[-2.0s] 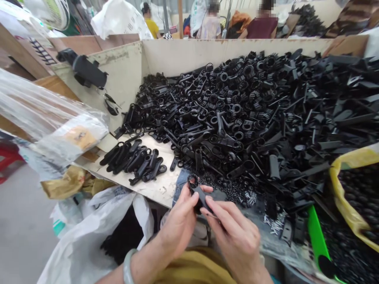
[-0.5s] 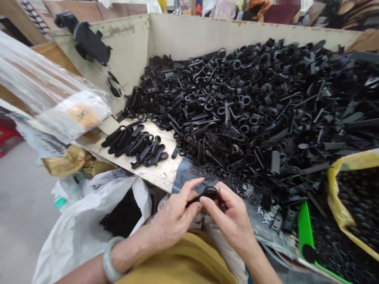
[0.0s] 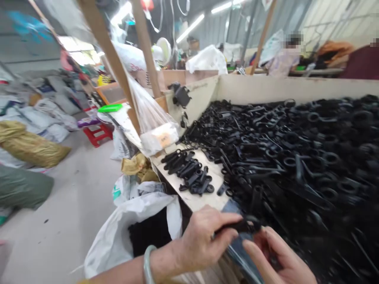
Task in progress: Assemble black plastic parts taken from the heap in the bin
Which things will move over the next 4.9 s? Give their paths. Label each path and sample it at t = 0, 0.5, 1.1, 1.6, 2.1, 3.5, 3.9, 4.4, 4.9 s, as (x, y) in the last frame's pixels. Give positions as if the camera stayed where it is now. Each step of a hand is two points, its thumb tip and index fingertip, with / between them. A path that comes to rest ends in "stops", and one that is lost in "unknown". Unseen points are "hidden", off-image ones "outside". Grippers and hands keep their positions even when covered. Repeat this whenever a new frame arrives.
black plastic ring-ended clip: (240, 226) hidden hidden hidden (206, 175) stops
black plastic ring-ended clip body: hidden hidden hidden hidden hidden (325, 226) (295, 264) (266, 269) (264, 277)
black plastic ribbed ring piece: hidden hidden hidden hidden (296, 218) outside outside (279, 275) (275, 278)
thin metal pin tool: hidden hidden hidden (225, 154) hidden outside hidden hidden hidden
left hand: (231, 224)/(240, 213) (203, 183)/(205, 171) (202, 183)/(205, 172) (209, 185)/(214, 176) (253, 203)/(259, 201) (320, 234)/(315, 233) (316, 251)/(294, 241) (277, 280)/(287, 283) outside

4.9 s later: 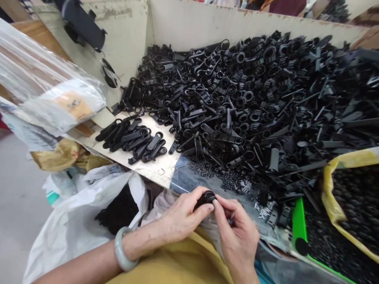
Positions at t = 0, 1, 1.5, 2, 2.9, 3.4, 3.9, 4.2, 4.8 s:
black plastic ring-ended clip body: (203, 200) (191, 205) (189, 209) (189, 219) (203, 182) (202, 180) (196, 184) (194, 185) (195, 188)
black plastic ribbed ring piece: (210, 197) (199, 199) (198, 200) (199, 206) hidden hidden hidden hidden hidden
thin metal pin tool: hidden (219, 196) (210, 195) hidden hidden hidden (229, 189) (220, 188) (218, 191)
left hand: (211, 207)/(213, 201) (199, 215)/(200, 205) (202, 216)/(202, 212) (203, 220)/(202, 223) (197, 184)/(198, 186) (200, 180)/(200, 182) (210, 186)/(202, 194) (207, 190)/(202, 196) (207, 194)/(203, 199)
right hand: (215, 205)/(214, 200) (204, 198)/(200, 191) (199, 204)/(194, 192) (202, 209)/(191, 198) (231, 184)/(226, 183) (231, 190)/(227, 191) (219, 192)/(215, 196) (215, 193)/(212, 198) (215, 197)/(212, 201)

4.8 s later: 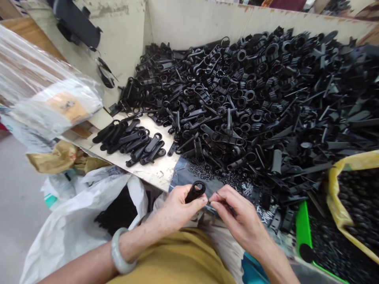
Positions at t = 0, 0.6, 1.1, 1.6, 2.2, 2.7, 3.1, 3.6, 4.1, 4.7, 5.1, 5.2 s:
black plastic ring-ended clip body: (195, 192) (198, 190) (200, 189) (205, 198) (206, 194) (201, 189) (203, 189) (203, 189) (201, 190) (198, 185) (202, 189) (200, 188)
thin metal pin tool: (219, 196) (231, 201) hidden hidden hidden hidden (209, 197) (209, 195) (207, 195) hidden hidden hidden
left hand: (208, 198)/(203, 204) (215, 199)/(207, 201) (218, 196)/(208, 198) (214, 212)/(214, 199) (209, 203)/(211, 200) (205, 190)/(205, 198) (206, 190)/(206, 197) (206, 189)/(206, 197) (204, 190)/(203, 198) (205, 188)/(202, 189) (211, 189)/(203, 189) (210, 188)/(204, 188)
right hand: (215, 202)/(212, 206) (217, 203)/(212, 202) (219, 202)/(217, 202) (221, 200)/(220, 198) (215, 197)/(211, 204) (222, 205)/(213, 193) (218, 204)/(207, 196) (218, 202)/(206, 194) (216, 201)/(203, 197) (208, 208)/(202, 193) (209, 202)/(203, 197) (224, 200)/(218, 190)

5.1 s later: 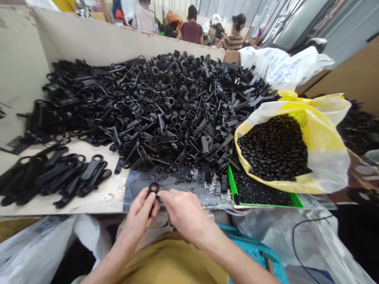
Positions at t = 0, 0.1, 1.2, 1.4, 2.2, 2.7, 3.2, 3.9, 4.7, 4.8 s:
black plastic ring-ended clip body: (153, 193) (151, 193) (153, 182) (158, 180) (153, 187) (154, 187) (156, 191) (77, 171) hidden hidden
thin metal pin tool: hidden hidden (200, 149) (194, 167) hidden hidden (179, 183) (107, 182) hidden hidden
flat black plastic clip lever: hidden hidden (184, 156) (174, 178) (153, 195) (153, 194) (152, 194) hidden hidden hidden
left hand: (159, 190)/(156, 193) (157, 189)/(157, 192) (161, 181)/(159, 176) (164, 178)/(160, 171) (150, 185)/(152, 179) (151, 185)/(155, 179) (155, 190)/(162, 190) (72, 176)/(73, 170) (124, 167)/(123, 163) (130, 164)/(129, 160)
right hand: (164, 202)/(159, 200) (172, 194)/(168, 187) (189, 149)/(193, 152) (182, 170)/(185, 174) (161, 201)/(152, 193) (162, 201)/(153, 192) (160, 195)/(160, 186) (118, 179)/(113, 177) (183, 182)/(179, 180) (187, 182)/(185, 177)

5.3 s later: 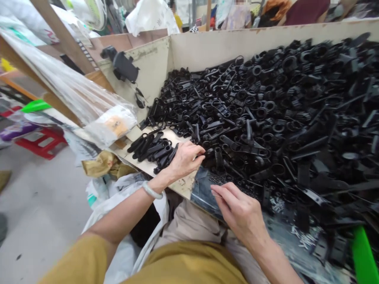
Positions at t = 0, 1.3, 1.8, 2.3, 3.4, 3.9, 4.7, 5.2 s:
thin metal pin tool: hidden hidden (191, 160) hidden hidden hidden hidden (244, 209)
black plastic ring-ended clip body: hidden (137, 174) (172, 189) (177, 181) (228, 209) (227, 215) (228, 239) (218, 218)
black plastic ribbed ring piece: hidden hidden hidden (192, 161) (242, 212) (235, 212) (234, 238) (224, 213)
left hand: (203, 156)/(204, 154) (137, 170)/(136, 171) (173, 181)/(173, 183) (182, 178)/(180, 174) (236, 215)/(238, 211) (235, 222)/(238, 217) (231, 243)/(242, 238) (223, 230)/(227, 222)
right hand: (217, 192)/(210, 189) (171, 174)/(169, 179) (197, 163)/(198, 166) (195, 165)/(196, 169) (250, 216)/(244, 211) (246, 219)/(237, 214) (241, 243)/(242, 217) (226, 208)/(220, 202)

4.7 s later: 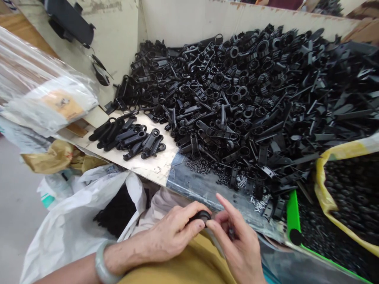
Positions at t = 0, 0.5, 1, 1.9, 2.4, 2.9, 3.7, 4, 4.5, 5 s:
thin metal pin tool: hidden (215, 189) (210, 187) (220, 182) (229, 179) (225, 186) hidden hidden hidden hidden
black plastic ring-ended clip body: (200, 218) (192, 201) (189, 201) (194, 180) (188, 174) (190, 178) (197, 194) (197, 192) (194, 186) (191, 184)
black plastic ribbed ring piece: (205, 216) (198, 195) (197, 194) hidden hidden hidden hidden hidden hidden hidden
left hand: (202, 221)/(212, 215) (195, 211)/(200, 203) (196, 203)/(195, 203) (186, 178)/(194, 178) (208, 176)/(201, 183) (208, 182)/(201, 186) (207, 200)/(208, 194) (203, 204)/(202, 192) (199, 188)/(199, 192) (195, 185)/(196, 189)
right hand: (211, 219)/(212, 197) (200, 190)/(195, 186) (202, 190)/(195, 184) (223, 180)/(220, 183) (213, 182)/(208, 182) (211, 186)/(207, 184) (217, 191)/(215, 187) (206, 192)/(202, 187) (203, 195)/(196, 190) (211, 199)/(199, 191)

